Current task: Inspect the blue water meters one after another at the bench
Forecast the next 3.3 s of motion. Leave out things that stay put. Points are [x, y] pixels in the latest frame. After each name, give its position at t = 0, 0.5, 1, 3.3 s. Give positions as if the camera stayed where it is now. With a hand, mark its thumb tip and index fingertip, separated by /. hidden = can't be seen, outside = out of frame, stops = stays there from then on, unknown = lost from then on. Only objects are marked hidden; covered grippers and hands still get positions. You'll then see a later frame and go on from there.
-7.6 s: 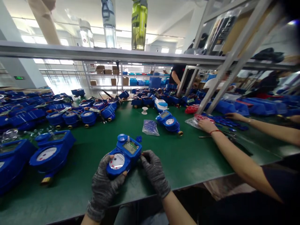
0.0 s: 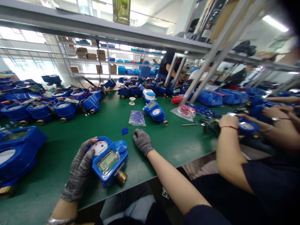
blue water meter: [107, 159] [109, 158] [111, 158] [90, 160]
right hand: [134, 134]/[134, 135] [134, 136]/[134, 136] [135, 135]/[134, 135] [108, 157]/[106, 159]

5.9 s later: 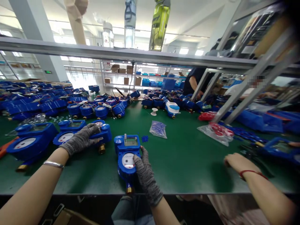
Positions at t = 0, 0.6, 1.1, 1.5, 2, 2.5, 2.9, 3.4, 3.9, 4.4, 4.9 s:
left hand: [101, 137]/[101, 126] [125, 173]/[126, 162] [126, 174]/[126, 164] [127, 174]/[126, 164] [127, 174]/[127, 165] [128, 173]/[127, 164] [128, 174]/[128, 165] stops

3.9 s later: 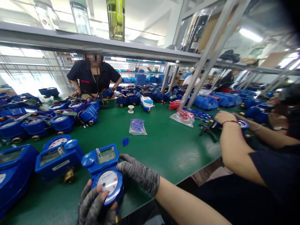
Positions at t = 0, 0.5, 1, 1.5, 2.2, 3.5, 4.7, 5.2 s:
blue water meter: [105, 174] [105, 172] [104, 171] [105, 174] [101, 177] [98, 168] [104, 174] [107, 174]
left hand: [108, 198]/[106, 193] [110, 198]/[107, 194] [109, 198]/[106, 193] [109, 199]/[106, 193] [107, 200]/[101, 196] [110, 198]/[102, 193] [110, 196]/[100, 191] [111, 195]/[101, 189]
right hand: [117, 166]/[115, 156] [129, 148]/[128, 144] [130, 141]/[130, 143] [133, 145]/[133, 144] [104, 164]/[104, 164] [95, 200]/[93, 189] [130, 138]/[129, 137] [134, 143]/[133, 143]

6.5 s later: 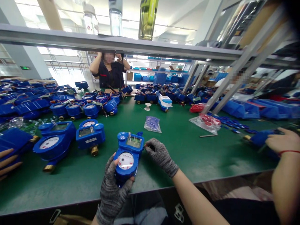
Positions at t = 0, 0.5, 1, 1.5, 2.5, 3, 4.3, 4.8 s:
blue water meter: [128, 154] [130, 155] [128, 155] [127, 162] [132, 162] [131, 164] [131, 163] [130, 159]
left hand: [128, 175]/[117, 161] [129, 176]/[119, 162] [128, 175]/[118, 161] [124, 175]/[112, 160] [124, 170]/[118, 158] [123, 170]/[117, 158] [123, 170]/[117, 157] [131, 171]/[118, 159]
right hand: [147, 147]/[146, 148] [146, 151]/[143, 150] [141, 145]/[144, 153] [149, 162]/[148, 167] [157, 138]/[156, 136] [151, 138]/[151, 138] [151, 139]/[150, 138] [160, 162]/[158, 162]

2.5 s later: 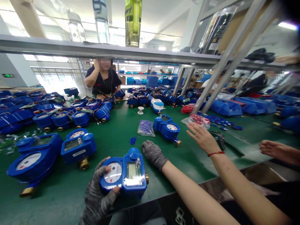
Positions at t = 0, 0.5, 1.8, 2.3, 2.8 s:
left hand: [116, 184]/[109, 171] [115, 184]/[108, 170] [115, 184]/[108, 170] [124, 183]/[109, 172] [111, 175]/[110, 169]
right hand: [151, 143]/[150, 140] [145, 143]/[145, 143] [145, 144]/[144, 143] [154, 170]/[152, 169] [159, 169]/[158, 169]

